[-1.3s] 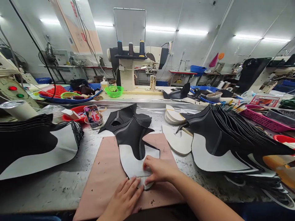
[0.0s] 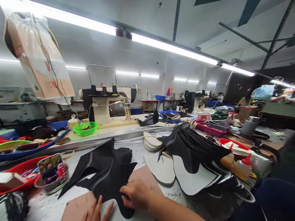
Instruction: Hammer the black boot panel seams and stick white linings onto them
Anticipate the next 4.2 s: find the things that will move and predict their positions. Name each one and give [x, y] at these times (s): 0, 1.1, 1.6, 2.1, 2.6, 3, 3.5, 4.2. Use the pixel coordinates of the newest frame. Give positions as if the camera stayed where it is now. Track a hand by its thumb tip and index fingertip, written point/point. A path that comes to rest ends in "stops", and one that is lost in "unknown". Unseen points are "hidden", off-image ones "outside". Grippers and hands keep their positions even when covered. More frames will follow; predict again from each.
black boot panel with white lining: [112, 187] hidden outside stops
black boot panel: [98, 160] [98, 160] [108, 166] [133, 193] [116, 194] [116, 196] [116, 198] [118, 181]
white U-shaped lining: [161, 172] [161, 172] [161, 172] [161, 172] [161, 172] [165, 177] [165, 177] [163, 174]
right hand: [124, 200]/[122, 194] [150, 174]/[142, 168] [123, 185]/[117, 189] [150, 217]/[146, 210] outside/[124, 200] [161, 179]/[162, 179] [169, 189]/[169, 183] [169, 187]/[168, 182]

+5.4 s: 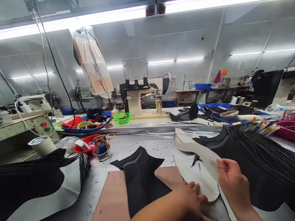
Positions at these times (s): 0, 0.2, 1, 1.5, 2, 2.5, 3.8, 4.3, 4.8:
white U-shaped lining: [207, 158] [196, 174] [155, 218] outside [154, 219] [153, 217] [154, 213] [156, 219] outside
left hand: outside/[208, 199] [209, 191]/[208, 179] [147, 205]/[148, 199] [137, 190]/[136, 190] [136, 189]/[131, 194] [139, 198]/[139, 187] outside/[161, 212] outside/[153, 203] [147, 209]/[142, 182]
right hand: [216, 161]/[215, 162] [208, 185]/[201, 180] outside/[159, 218] outside outside outside/[164, 218] [158, 208]/[159, 185] outside/[152, 207] outside

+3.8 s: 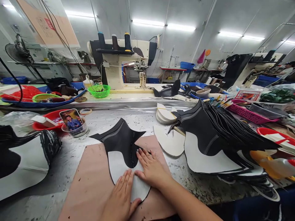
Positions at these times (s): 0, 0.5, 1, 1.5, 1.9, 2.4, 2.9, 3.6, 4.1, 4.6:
black boot panel: [124, 144] [124, 144] [124, 144] [124, 144] [124, 144] [126, 150] [125, 152] [123, 153] [127, 154] [131, 149]
white U-shaped lining: [129, 178] [130, 184] [122, 203] [122, 203] [122, 203] [122, 208] [117, 217] outside outside [117, 199]
clear plastic film: hidden hidden hidden hidden hidden hidden hidden [135, 192] [158, 138] hidden
left hand: [140, 196]/[137, 174] [127, 183]/[130, 168] [125, 174]/[120, 154] [135, 217]/[139, 187] [132, 204]/[136, 190] outside/[139, 214] outside outside/[136, 209] [130, 217]/[130, 208] [130, 188]/[126, 166]
right hand: [135, 171]/[137, 154] [133, 185]/[130, 172] outside/[122, 206] [134, 173]/[134, 157] [150, 213]/[140, 210] [144, 198]/[143, 203] [146, 206]/[147, 213] [142, 195]/[139, 195] [170, 123]/[167, 129] outside

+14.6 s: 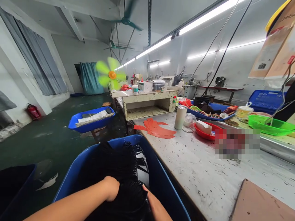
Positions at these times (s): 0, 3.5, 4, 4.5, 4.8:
stack of lined black boot panels: [118, 175] outside stops

